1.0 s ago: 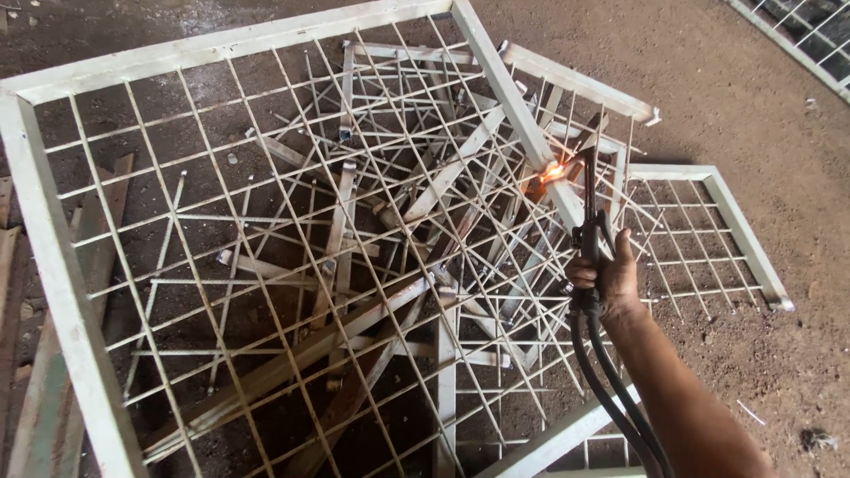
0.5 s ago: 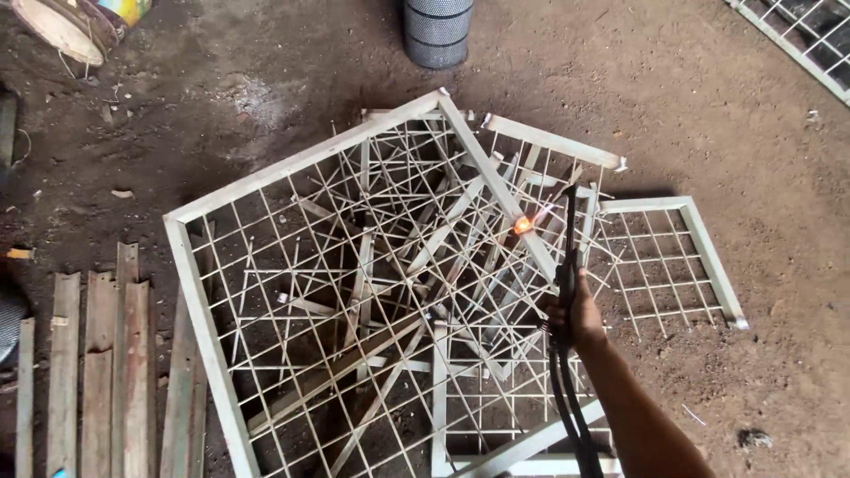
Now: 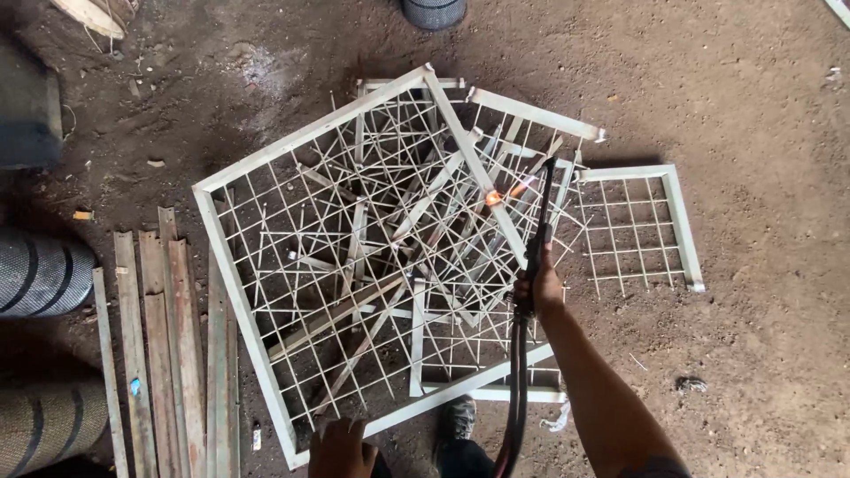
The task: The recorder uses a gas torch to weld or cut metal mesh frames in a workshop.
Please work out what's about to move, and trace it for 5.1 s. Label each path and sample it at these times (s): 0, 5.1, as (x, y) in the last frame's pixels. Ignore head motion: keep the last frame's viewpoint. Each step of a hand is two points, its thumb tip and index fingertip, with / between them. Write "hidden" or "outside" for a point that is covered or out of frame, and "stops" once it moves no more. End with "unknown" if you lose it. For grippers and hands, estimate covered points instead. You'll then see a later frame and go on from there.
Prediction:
gas cutting torch: (541, 228) (508, 257)
red and green twin gas hose: (517, 398) (454, 366)
right hand: (550, 245)/(527, 268) (519, 264)/(492, 265)

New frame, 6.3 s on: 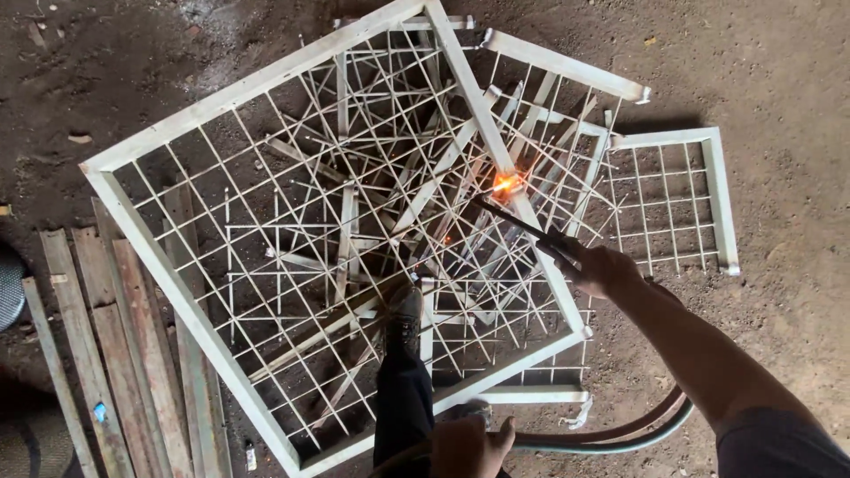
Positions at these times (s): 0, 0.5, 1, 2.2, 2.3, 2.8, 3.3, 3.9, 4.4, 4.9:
gas cutting torch: (547, 240) (550, 238) (551, 236) (560, 236) (562, 236) (550, 232) (556, 228) (546, 229) (545, 238) (566, 246)
red and green twin gas hose: (611, 441) (604, 437) (604, 432) (599, 432) (601, 433) (590, 427) (585, 418) (576, 417) (588, 444) (567, 424)
left hand: (510, 423)/(486, 428) (512, 422)/(485, 437) (514, 421)/(485, 437) (512, 422)/(485, 437) (511, 420)/(485, 435) (505, 418)/(485, 422) (503, 410)/(478, 421) (495, 408)/(471, 422) (484, 423)/(460, 434) unknown
right hand: (557, 261)/(556, 234) (558, 261)/(570, 236) (561, 260)/(572, 231) (563, 259)/(574, 227) (562, 258)/(575, 225) (556, 254)/(572, 232) (555, 251)/(567, 227) (547, 253)/(563, 239) (550, 261)/(556, 239) (576, 275)/(562, 276)

